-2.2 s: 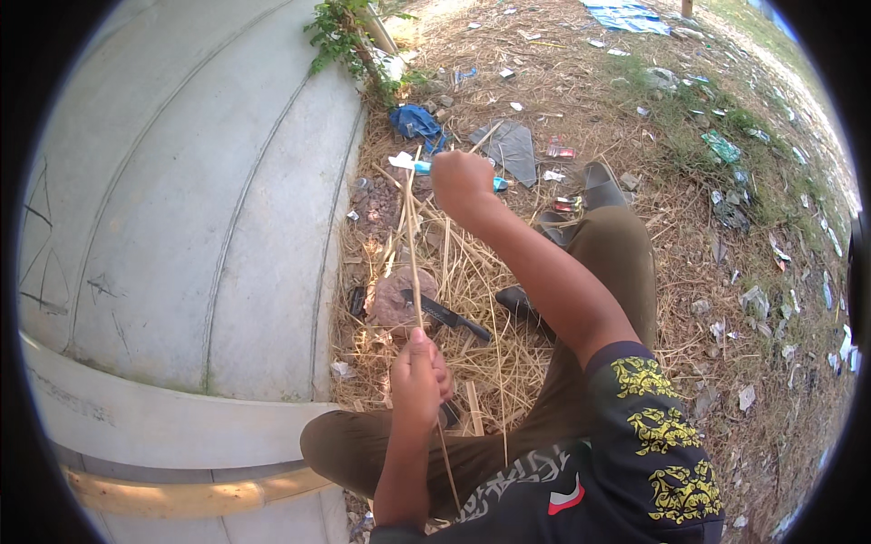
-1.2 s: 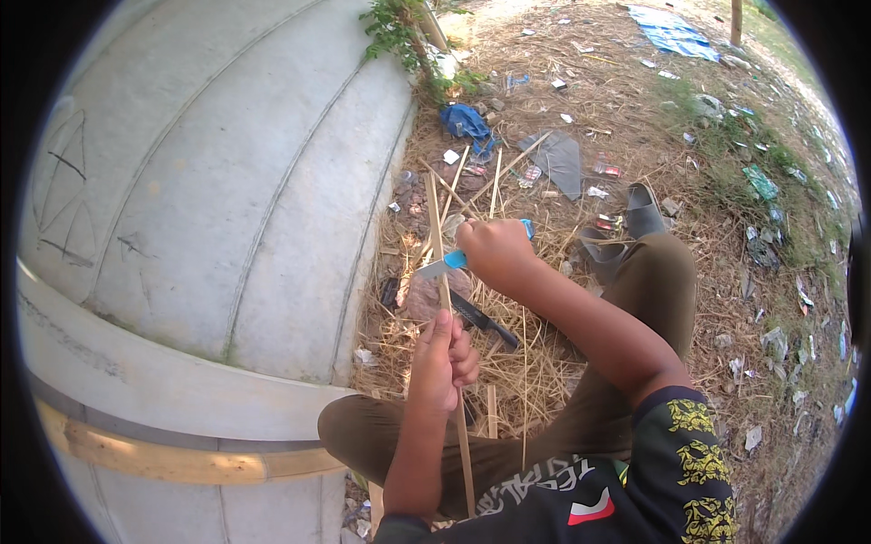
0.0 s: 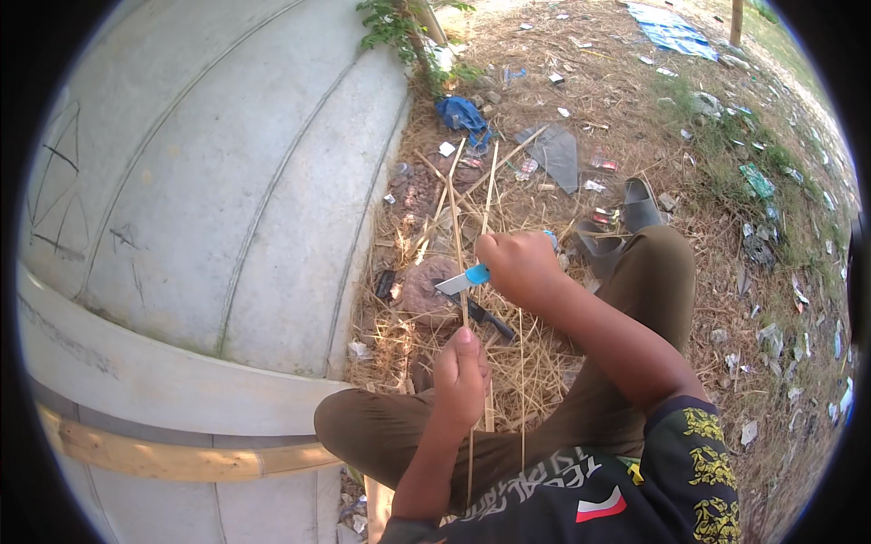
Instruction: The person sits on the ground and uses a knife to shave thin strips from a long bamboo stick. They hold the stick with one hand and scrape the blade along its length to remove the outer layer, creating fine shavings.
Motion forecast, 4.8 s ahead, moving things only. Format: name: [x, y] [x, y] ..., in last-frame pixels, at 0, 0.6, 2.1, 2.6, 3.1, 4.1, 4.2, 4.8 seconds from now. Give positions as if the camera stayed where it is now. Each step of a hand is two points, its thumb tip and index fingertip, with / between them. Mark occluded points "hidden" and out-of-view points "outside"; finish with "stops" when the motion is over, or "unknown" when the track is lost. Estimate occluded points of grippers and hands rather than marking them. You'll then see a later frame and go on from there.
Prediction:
long bamboo strip: [465, 320] [473, 312] [478, 334] [452, 341] [509, 374] [507, 364] [499, 375] [437, 322]
blue-handled utility knife: [478, 276] [523, 205] [520, 165] [457, 292] [541, 154] [516, 162] [546, 93] [444, 251]
left hand: [460, 328]/[473, 357] [475, 327]/[482, 349] [488, 350]/[496, 357] [456, 346]/[466, 360] [512, 392]/[518, 402] [466, 374]/[479, 391] [459, 396]/[473, 411] [447, 335]/[461, 354]
right hand: [488, 261]/[494, 258] [522, 212]/[530, 215] [517, 178]/[521, 183] [473, 282]/[478, 281] [547, 174]/[550, 177] [515, 195]/[519, 199] [550, 113]/[555, 118] [469, 230]/[473, 227]

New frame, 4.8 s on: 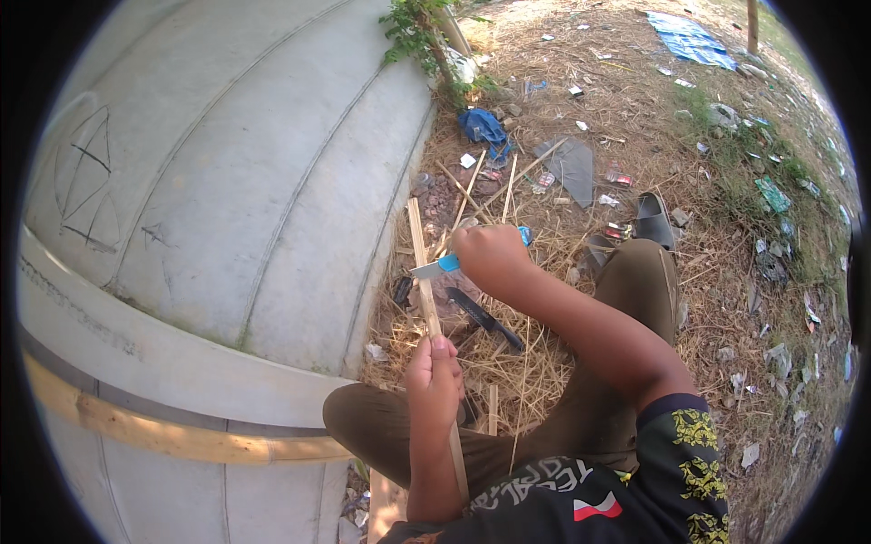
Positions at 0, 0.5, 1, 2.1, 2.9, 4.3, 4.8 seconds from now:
long bamboo strip: [434, 329] [268, 233] [292, 299] [471, 278] [439, 308] [443, 341] [466, 338]
blue-handled utility knife: [448, 264] [532, 163] [491, 194] [499, 193] [465, 240] [453, 292] [474, 210]
left hand: [442, 341]/[455, 359] [271, 271]/[286, 297] [199, 365]/[201, 353] [412, 425]/[409, 414] [451, 329]/[463, 341] [448, 374]/[459, 391] [469, 385]/[478, 402]
right hand: [471, 244]/[475, 242] [517, 168]/[536, 184] [473, 204]/[500, 226] [462, 216]/[473, 233] [483, 233]/[490, 236] [474, 269]/[478, 270] [500, 220]/[503, 222]

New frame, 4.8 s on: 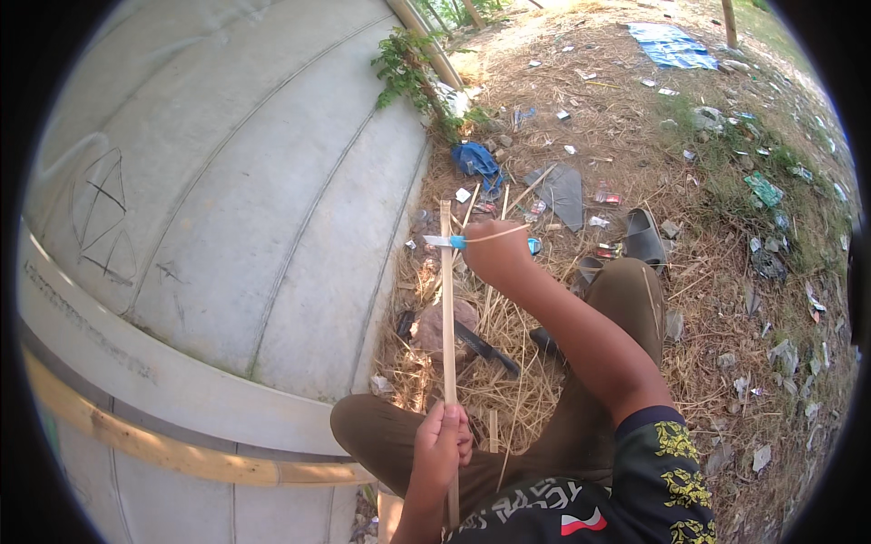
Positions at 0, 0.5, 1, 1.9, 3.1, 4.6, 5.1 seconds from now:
long bamboo strip: [449, 360] [445, 369] [466, 378] [409, 298] [508, 270] [421, 289] [449, 312]
blue-handled utility knife: [457, 242] [455, 260] [489, 206] [456, 263] [575, 164] [441, 298] [471, 229]
left hand: [452, 403]/[462, 419] [450, 411]/[459, 427] [462, 437]/[469, 452] [378, 333]/[379, 316] [334, 453]/[346, 469] [443, 397]/[458, 417] [453, 456]/[466, 475]
right hand: [483, 250]/[485, 252] [476, 260]/[480, 263] [497, 220]/[507, 224] [428, 258]/[432, 285] [554, 140]/[551, 157] [463, 295]/[464, 296] [493, 235]/[492, 238]

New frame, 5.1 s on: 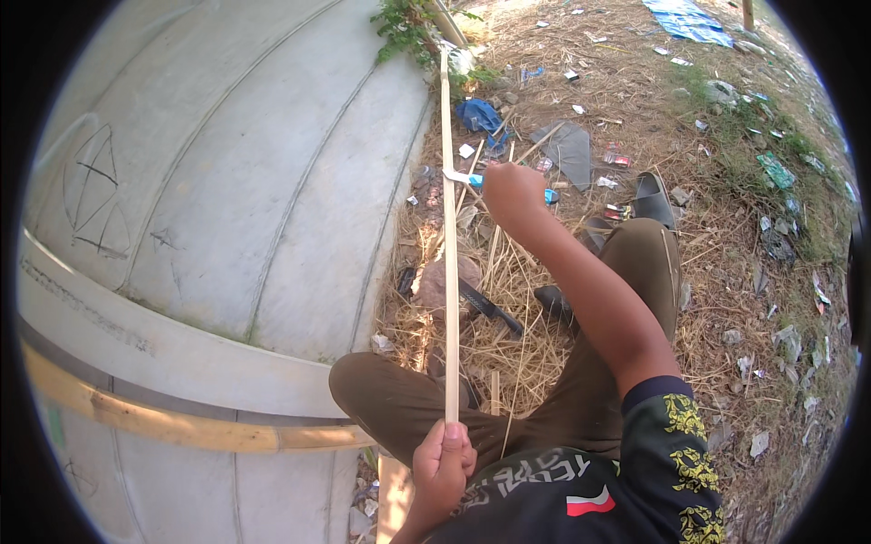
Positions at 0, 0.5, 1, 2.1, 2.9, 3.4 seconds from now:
long bamboo strip: [452, 265] [413, 265] [481, 279] [490, 282] [409, 243] hidden
blue-handled utility knife: [475, 181] [436, 268] [505, 159] [516, 163] [440, 272] [439, 261]
left hand: [455, 421]/[468, 442] [437, 404]/[452, 423] [447, 457]/[455, 475] [469, 426]/[476, 409] [433, 318]/[446, 341] unknown
right hand: [498, 188]/[497, 191] [463, 265]/[465, 266] [515, 176]/[518, 179] [491, 144]/[479, 186] [452, 257]/[457, 254] [454, 245]/[461, 242]

